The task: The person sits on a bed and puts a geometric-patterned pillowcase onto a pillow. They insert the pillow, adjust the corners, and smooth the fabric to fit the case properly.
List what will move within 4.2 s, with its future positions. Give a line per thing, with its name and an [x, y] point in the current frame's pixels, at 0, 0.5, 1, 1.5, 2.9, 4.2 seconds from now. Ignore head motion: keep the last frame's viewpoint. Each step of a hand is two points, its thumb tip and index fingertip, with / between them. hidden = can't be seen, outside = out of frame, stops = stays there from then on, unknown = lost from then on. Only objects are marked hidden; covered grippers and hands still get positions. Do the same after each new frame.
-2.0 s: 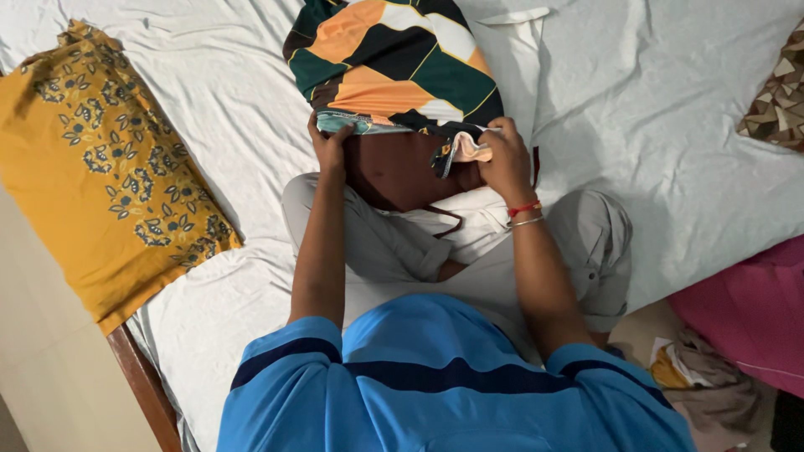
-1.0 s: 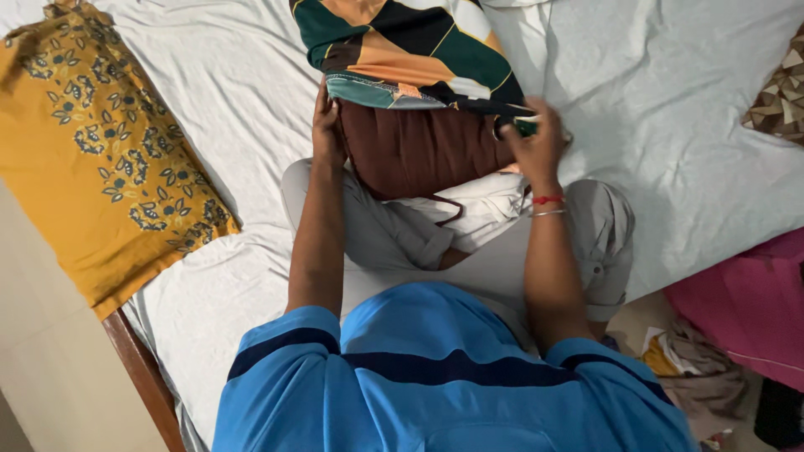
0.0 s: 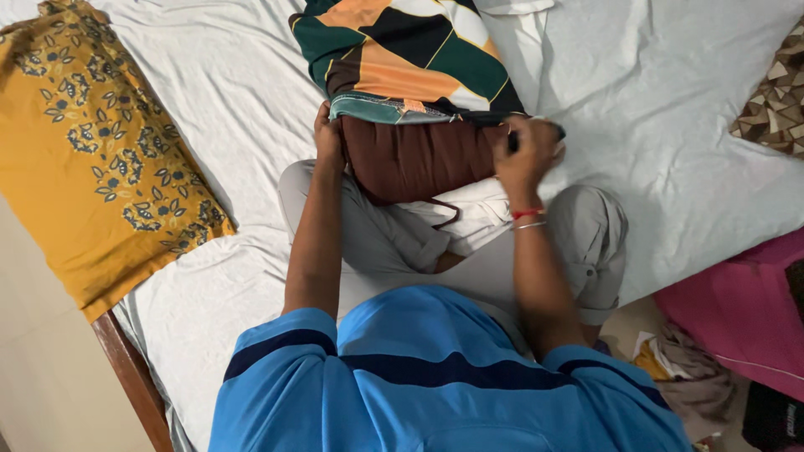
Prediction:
geometric-patterned pillowcase: [407, 60] [403, 61] [426, 52] [471, 54] [437, 79] [434, 89]
brown cushion: [420, 148] [417, 150] [444, 136] [485, 124] [470, 140] [462, 176]
left hand: [343, 123]/[339, 106] [339, 125]/[332, 111] [387, 105]/[392, 77] [428, 121]/[441, 86] [388, 155]/[390, 142] [374, 137]/[378, 146]
right hand: [504, 139]/[509, 126] [431, 191]/[409, 145] [448, 155]/[433, 123] [516, 109]/[526, 88] [494, 161]/[496, 108] [495, 153]/[489, 153]

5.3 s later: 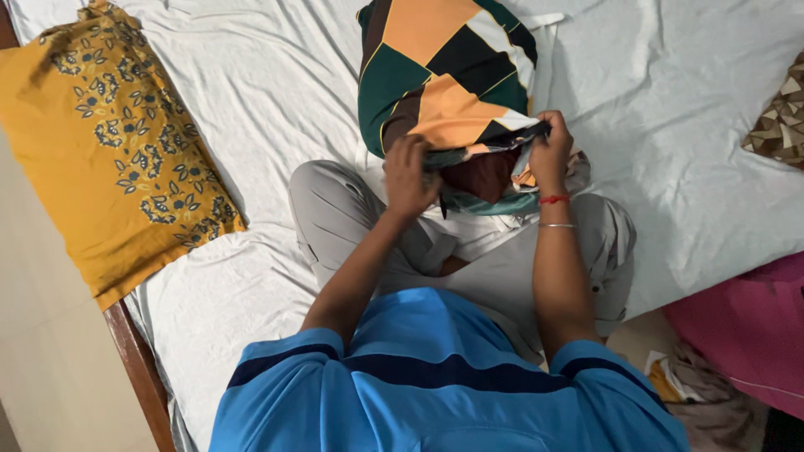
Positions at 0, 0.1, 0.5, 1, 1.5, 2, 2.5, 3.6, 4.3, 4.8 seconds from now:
geometric-patterned pillowcase: [448, 90] [449, 88] [439, 86] [436, 81] [461, 85] [457, 110] [457, 111] [454, 107] [465, 82] [461, 88]
left hand: [437, 175]/[425, 142] [459, 183]/[452, 137] [472, 201]/[499, 147] [475, 150]/[476, 124] [489, 167]/[487, 143] [460, 226]/[455, 211] [391, 131]/[360, 102] [403, 144]/[398, 123] [396, 146]/[403, 133] [401, 150]/[402, 134]
right hand: [540, 132]/[537, 119] [544, 133]/[542, 118] [528, 127]/[523, 121] [472, 167]/[479, 160] [539, 165]/[539, 156] [506, 175]/[515, 142] [520, 158]/[545, 144] [473, 191]/[485, 154] [513, 154]/[526, 128] [500, 159]/[511, 152]

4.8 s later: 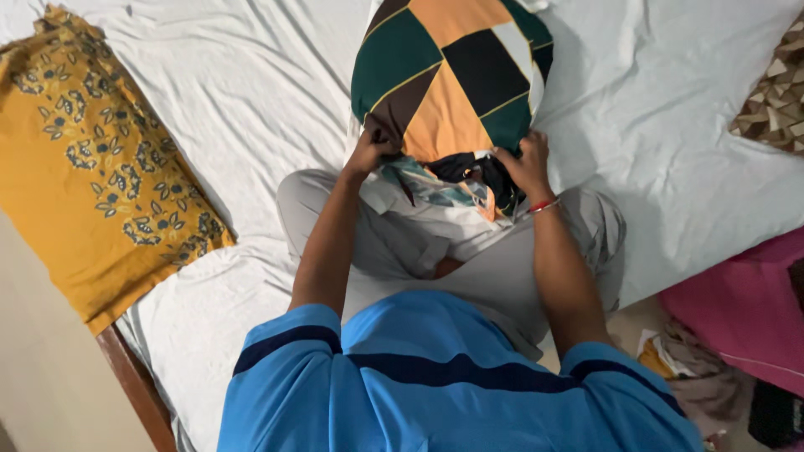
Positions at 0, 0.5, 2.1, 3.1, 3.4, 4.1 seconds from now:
geometric-patterned pillowcase: [452, 83] [451, 97] [441, 118] [438, 117] [439, 120] [446, 123]
left hand: [394, 148]/[395, 132] [410, 181]/[417, 181] [413, 98]/[406, 95] [377, 139]/[345, 125] [385, 141]/[369, 137] [391, 148]/[379, 127]
right hand: [494, 152]/[505, 145] [485, 169]/[476, 172] [509, 92]/[508, 83] [520, 124]/[523, 122] [514, 126]/[509, 123] [513, 129]/[513, 111]

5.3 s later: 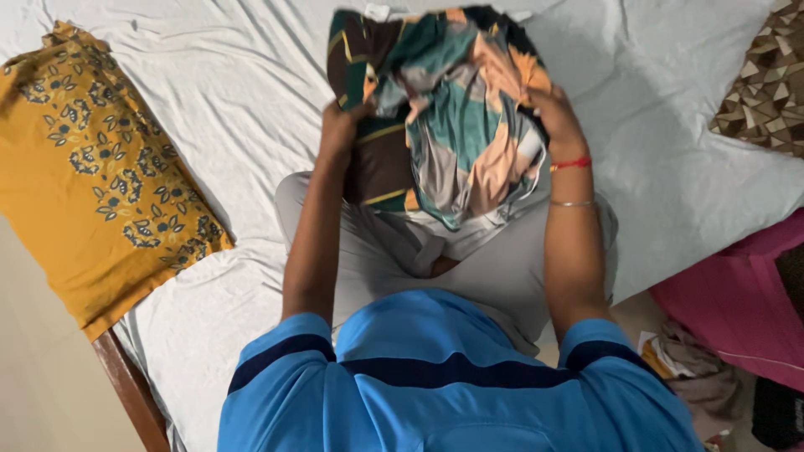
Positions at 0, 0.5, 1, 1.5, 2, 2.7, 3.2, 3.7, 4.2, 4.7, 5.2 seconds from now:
geometric-patterned pillowcase: [440, 110] [453, 59] [439, 113] [439, 109] [438, 111] [435, 103] [436, 108] [436, 111] [433, 108] stops
left hand: [373, 103]/[368, 101] [349, 62]/[343, 35] [348, 119]/[347, 117] [364, 126]/[352, 112] [366, 130]/[357, 112] [365, 133]/[362, 119] [365, 130]/[361, 113] [365, 132]/[358, 115] [364, 126]/[348, 126] [367, 129]/[363, 137] [368, 137]/[356, 127]
right hand: [529, 89]/[522, 83] [534, 37]/[532, 24] [532, 114]/[528, 106] [534, 103]/[518, 100] [517, 70]/[515, 60] [512, 67]/[500, 52] [501, 74]/[487, 67] [497, 128]/[506, 119] [499, 125]/[503, 131] [496, 127]/[491, 123] [492, 130]/[487, 126]

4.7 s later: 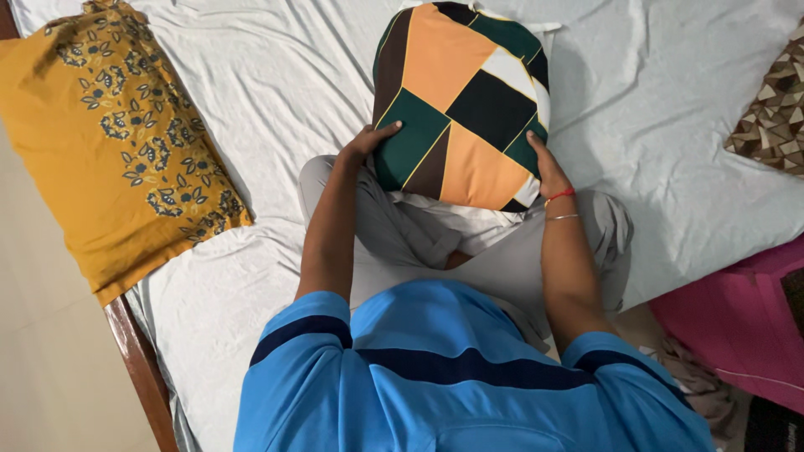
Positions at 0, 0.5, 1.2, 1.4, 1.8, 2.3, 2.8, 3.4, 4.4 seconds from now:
geometric-patterned pillowcase: [461, 108] [461, 107] [456, 82] [452, 90] [452, 92] [452, 90] [453, 93] [452, 92] [460, 91]
left hand: [398, 124]/[390, 132] [399, 133]/[386, 122] [387, 137]/[367, 110] [387, 125]/[368, 130] [382, 116]/[368, 128] [383, 116]/[369, 128] [384, 120]/[374, 123] [385, 120]/[371, 128] [397, 119]/[378, 116]

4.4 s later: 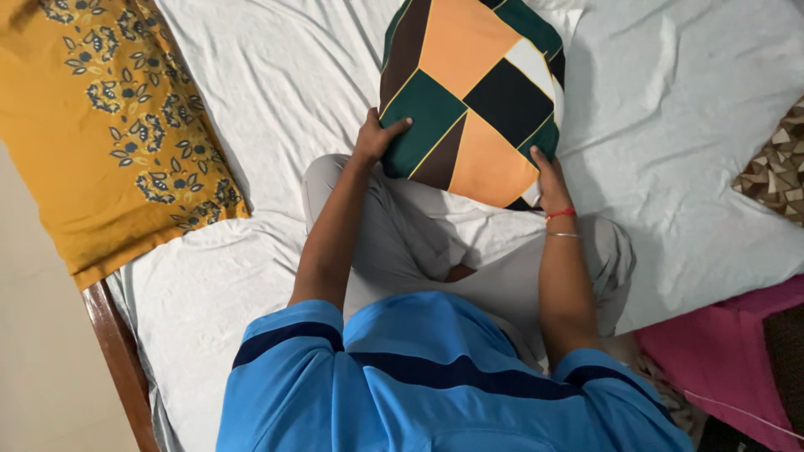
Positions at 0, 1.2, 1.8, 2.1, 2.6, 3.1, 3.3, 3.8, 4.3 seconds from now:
geometric-patterned pillowcase: [472, 98] [457, 86] [461, 88] [461, 96] stops
left hand: [407, 120]/[387, 114] [378, 108]/[383, 116] [385, 119]/[371, 103] stops
right hand: [534, 148]/[529, 141] [518, 138]/[515, 131] [514, 143]/[540, 126] [518, 149]/[534, 130] [519, 148]/[521, 136] [514, 153]/[502, 152] [512, 154]/[501, 153] [509, 150]/[508, 146] [512, 151]/[512, 152]

